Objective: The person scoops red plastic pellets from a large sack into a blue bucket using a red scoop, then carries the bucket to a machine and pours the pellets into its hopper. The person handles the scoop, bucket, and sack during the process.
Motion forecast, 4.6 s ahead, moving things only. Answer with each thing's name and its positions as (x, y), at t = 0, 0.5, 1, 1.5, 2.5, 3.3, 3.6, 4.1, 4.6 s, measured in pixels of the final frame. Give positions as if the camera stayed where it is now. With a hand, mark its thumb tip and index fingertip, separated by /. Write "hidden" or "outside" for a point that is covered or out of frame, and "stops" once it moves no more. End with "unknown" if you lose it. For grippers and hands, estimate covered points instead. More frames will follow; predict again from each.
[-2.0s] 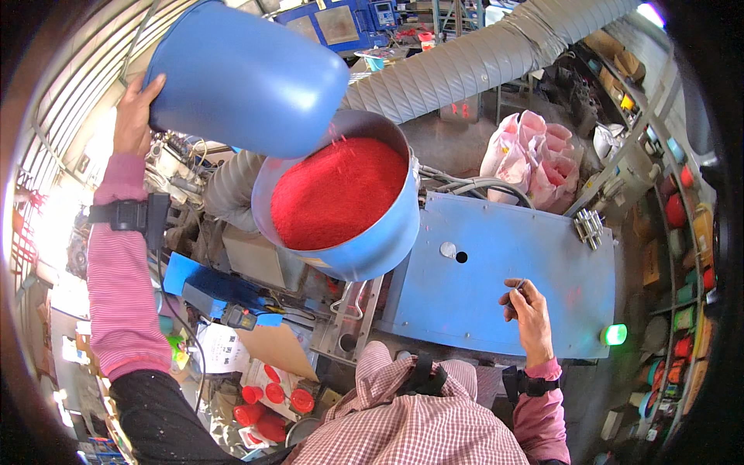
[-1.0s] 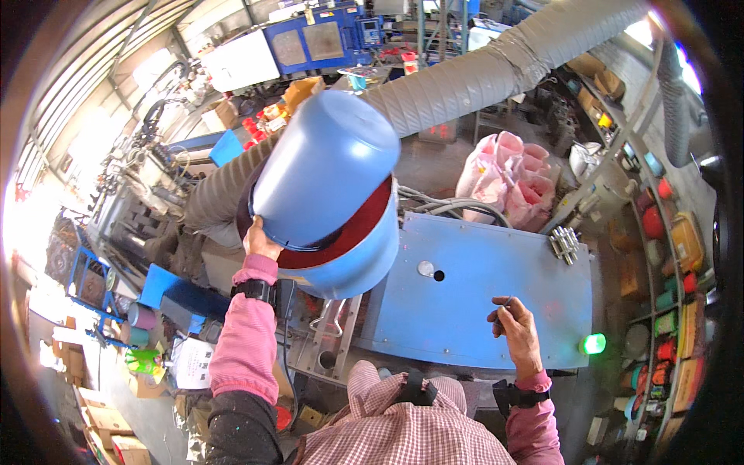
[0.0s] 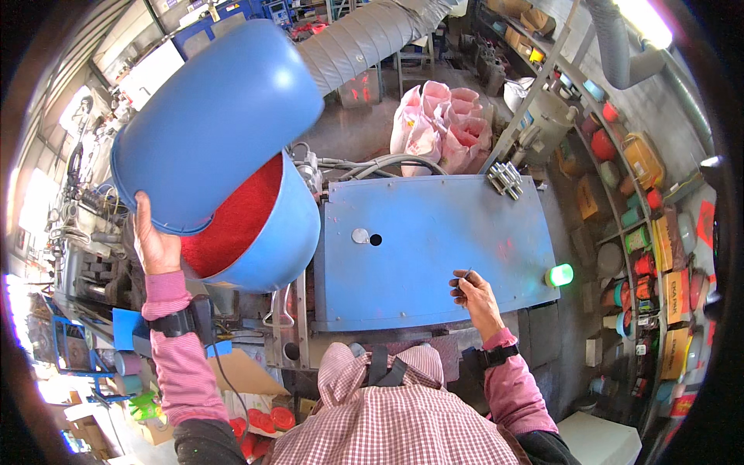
blue plastic bucket: (215, 126) (444, 195) (457, 270) (419, 246) (400, 246) (520, 306) (546, 331) (545, 365) (535, 368)
small thin metal tool: (464, 278) (497, 288) (527, 311) (506, 388) (489, 408) (472, 451) hidden hidden hidden
left hand: (138, 197)/(149, 181) (377, 222)/(372, 213) (434, 324)/(437, 317) (396, 273)/(389, 267) (371, 246)/(362, 248) (503, 284)/(500, 281) (531, 328)/(524, 321) (531, 355)/(526, 347) (532, 360)/(528, 355)
right hand: (462, 278)/(454, 274) (502, 286)/(493, 286) (527, 315)/(522, 311) (504, 388)/(500, 384) (488, 410)/(486, 404) (470, 452)/(468, 448) outside/(440, 464) (417, 458)/(416, 456) (373, 461)/(372, 459)

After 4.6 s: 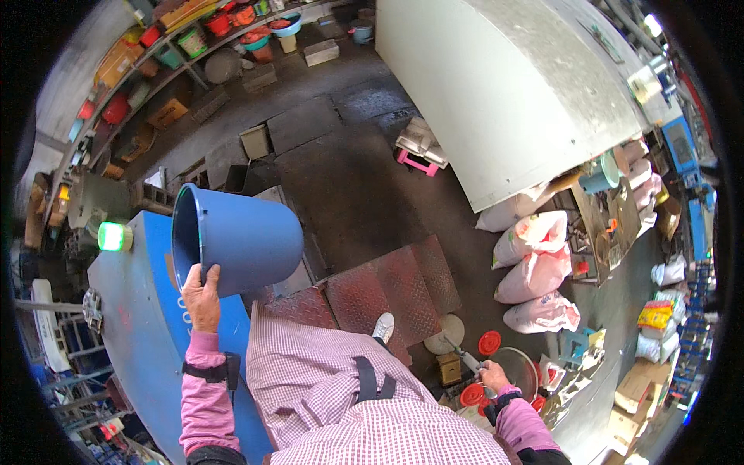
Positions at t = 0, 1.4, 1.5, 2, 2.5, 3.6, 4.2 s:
blue plastic bucket: (235, 241) (366, 205) (375, 211) (379, 219) (392, 221) hidden hidden
left hand: (216, 266)/(214, 275) (362, 213)/(352, 213) (368, 217)/(360, 215) (375, 223)/(368, 218) (390, 233)/(386, 232) (458, 243)/(454, 237) (496, 259)/(494, 253)
right hand: (480, 369)/(477, 369) (476, 352)/(472, 350) (472, 357)/(468, 355) (473, 351)/(470, 349) (489, 326)/(490, 326) (506, 332)/(504, 333) (508, 366)/(506, 366)

